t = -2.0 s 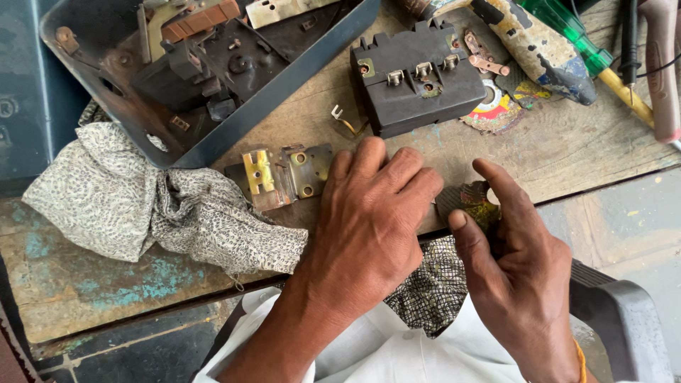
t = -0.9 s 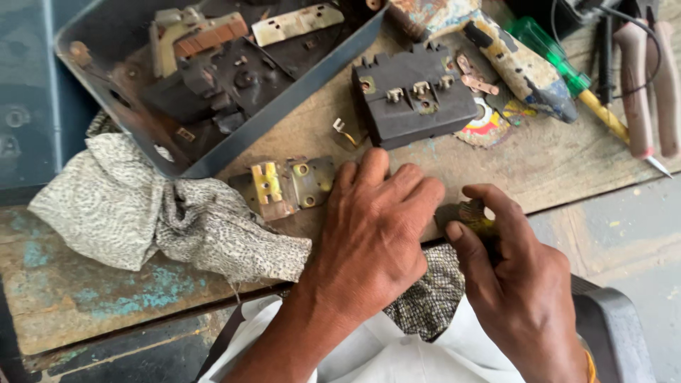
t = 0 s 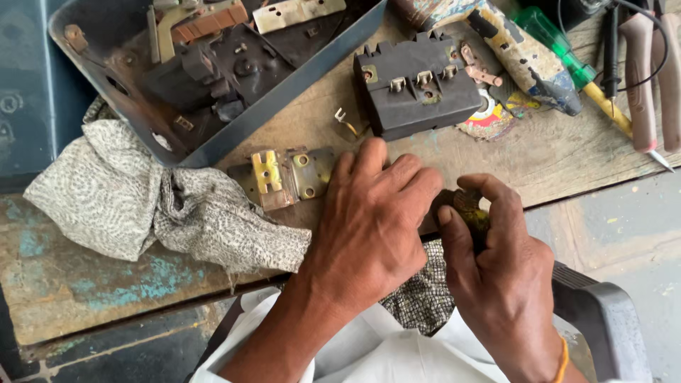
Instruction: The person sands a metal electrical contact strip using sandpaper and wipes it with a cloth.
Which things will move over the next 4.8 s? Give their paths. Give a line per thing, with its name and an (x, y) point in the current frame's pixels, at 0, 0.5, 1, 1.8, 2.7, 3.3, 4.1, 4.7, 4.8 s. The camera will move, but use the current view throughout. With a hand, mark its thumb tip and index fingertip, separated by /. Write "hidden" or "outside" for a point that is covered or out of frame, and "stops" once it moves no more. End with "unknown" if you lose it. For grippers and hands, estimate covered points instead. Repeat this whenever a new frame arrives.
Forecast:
grey abrasive sanding piece: (461, 209) (465, 201) (462, 202) (458, 196) (456, 188) (444, 190) (452, 190) (456, 188) (468, 194)
left hand: (415, 214)/(426, 196) (419, 220)/(423, 216) (424, 235)/(421, 230) (416, 241)/(416, 236) (421, 225)/(417, 229) (408, 218)/(412, 217) (411, 220)/(413, 216) stops
right hand: (448, 219)/(472, 184) (454, 208)/(474, 173) (452, 205)/(473, 174) (454, 201)/(463, 170) (461, 201)/(452, 163) (456, 202)/(442, 169) (459, 207)/(451, 172) (456, 201)/(459, 174) (466, 202)/(470, 172)

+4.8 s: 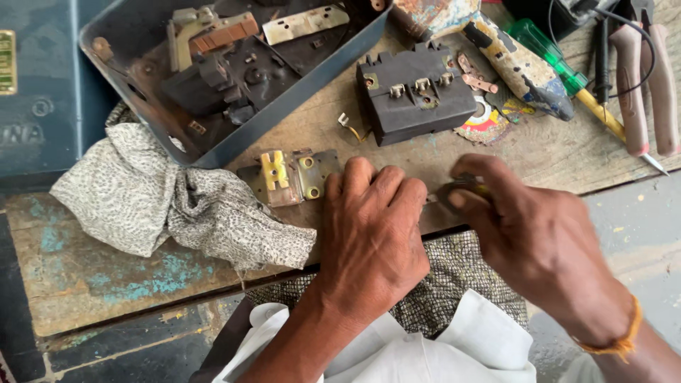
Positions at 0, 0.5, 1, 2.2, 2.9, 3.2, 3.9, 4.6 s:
grey abrasive sanding piece: (462, 190) (483, 196) (453, 192) (452, 191) (454, 189) (461, 201) (507, 199) (477, 185)
small copper contact strip: (430, 199) (430, 195) hidden (426, 187) (428, 183) (427, 185) (442, 189) (436, 187)
left hand: (411, 215)/(408, 214) (415, 214)/(425, 192) (419, 220)/(423, 209) (422, 217)/(416, 218) (420, 216)/(416, 219) (420, 212)/(415, 218) (431, 211)/(436, 192) (431, 198)/(448, 187)
right hand: (461, 198)/(464, 169) (488, 201)/(499, 165) (453, 198)/(467, 165) (453, 196)/(469, 175) (451, 188)/(465, 164) (457, 209)/(469, 181) (509, 212)/(525, 182) (471, 198)/(482, 164)

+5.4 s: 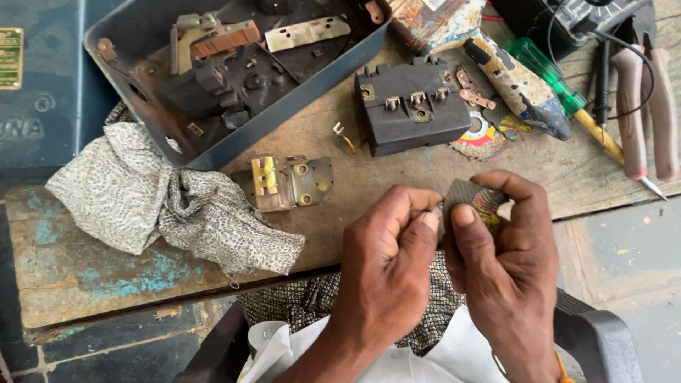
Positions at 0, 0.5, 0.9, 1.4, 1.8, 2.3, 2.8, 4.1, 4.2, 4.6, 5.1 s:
grey abrasive sanding piece: (470, 202) (466, 193) (473, 208) (473, 215) (488, 207) (472, 204) (465, 200) (469, 192) (469, 204) (471, 196) (529, 193)
right hand: (462, 210)/(479, 177) (458, 202)/(475, 172) (464, 213)/(483, 185) (458, 221)/(478, 190) (480, 221)/(502, 194) (465, 213)/(485, 186) (458, 217)/(474, 186) (465, 207)/(480, 180) (462, 212)/(478, 185) (467, 208)/(479, 181) (536, 199)/(550, 171)

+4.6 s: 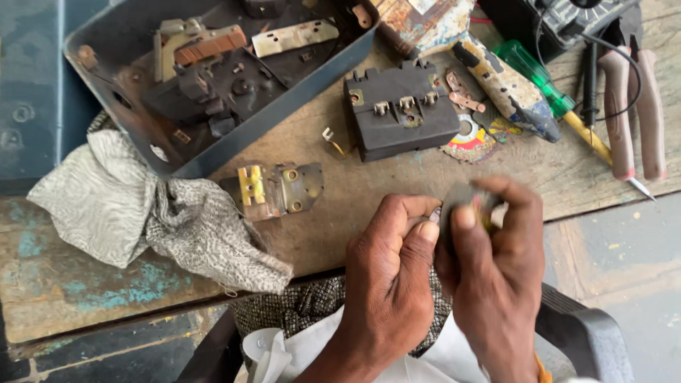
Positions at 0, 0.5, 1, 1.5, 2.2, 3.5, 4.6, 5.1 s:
grey abrasive sanding piece: (468, 204) (527, 202) (490, 219) (484, 227) (469, 236) (454, 218) (458, 234) (453, 219)
small copper contact strip: (435, 215) (439, 218) (454, 233) (447, 231) (417, 221) (404, 218) stops
left hand: (429, 221)/(439, 216) (435, 223)/(444, 213) (446, 242)/(450, 233) (456, 252)/(466, 240) (431, 229)/(423, 258) (419, 226)/(416, 249) (412, 219)/(411, 237) (417, 222)/(415, 236)
right hand: (465, 216)/(476, 189) (534, 208)/(547, 180) (495, 235)/(483, 216) (483, 239)/(470, 229) (481, 228)/(482, 210) (460, 213)/(468, 198) (465, 225)/(477, 212) (456, 214)/(467, 202)

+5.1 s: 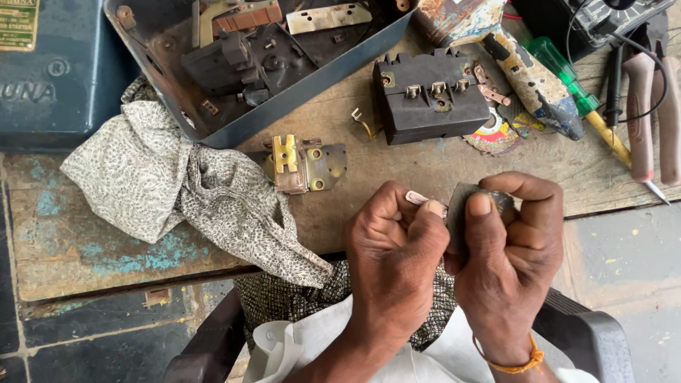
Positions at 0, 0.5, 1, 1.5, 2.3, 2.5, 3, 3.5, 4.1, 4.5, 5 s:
grey abrasive sanding piece: (472, 207) (470, 221) (471, 224) (477, 209) (491, 225) (481, 223) (481, 219) (478, 225) (476, 220) (502, 218) (489, 229)
small copper contact strip: (422, 201) (419, 203) (421, 200) (425, 202) (432, 199) (433, 198) (431, 198) (431, 199) (428, 198) (433, 204) (439, 199)
left hand: (438, 206)/(434, 221) (436, 211)/(431, 226) (438, 209)/(434, 228) (442, 212)/(433, 234) (444, 211)/(430, 236) (444, 212)/(433, 237) (442, 210)/(437, 232) (445, 206)/(432, 234) (438, 214)/(430, 239) (446, 213)/(429, 241) (448, 211)/(438, 238)
right hand: (476, 202)/(488, 191) (471, 208)/(485, 197) (469, 213)/(484, 202) (479, 203)/(496, 191) (496, 221)/(501, 195) (473, 216)/(484, 196) (472, 213)/(476, 198) (467, 217)/(475, 210) (465, 214)/(473, 202) (501, 210)/(514, 190) (491, 228)/(491, 197)

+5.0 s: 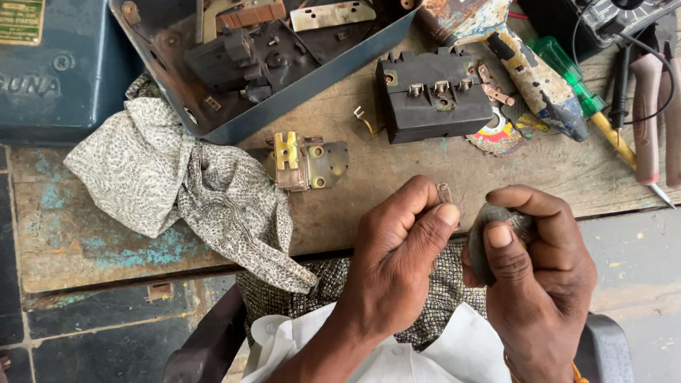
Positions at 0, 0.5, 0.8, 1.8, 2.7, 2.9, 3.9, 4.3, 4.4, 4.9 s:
grey abrasive sanding piece: (495, 229) (485, 230) (482, 225) (491, 221) (482, 209) (482, 219) (512, 237) (503, 191) (501, 186) (543, 199)
small copper contact strip: (445, 197) (454, 195) (453, 198) (454, 198) (450, 196) (451, 195) (460, 204) (470, 221) (475, 211) (479, 200)
left hand: (454, 210)/(442, 236) (453, 207)/(449, 232) (451, 205)/(446, 232) (451, 204)/(438, 234) (448, 204)/(446, 230) (447, 202)/(440, 227) (452, 207)/(441, 236) (458, 213)/(459, 236) (454, 212)/(469, 229) (448, 199)/(455, 226)
right hand: (497, 228)/(497, 196) (477, 223)/(476, 205) (472, 220)/(480, 204) (489, 213)/(493, 204) (472, 205)/(481, 194) (466, 216)/(476, 203) (528, 214)/(517, 199) (490, 195)/(481, 193) (506, 188)/(494, 190) (540, 200)/(544, 173)

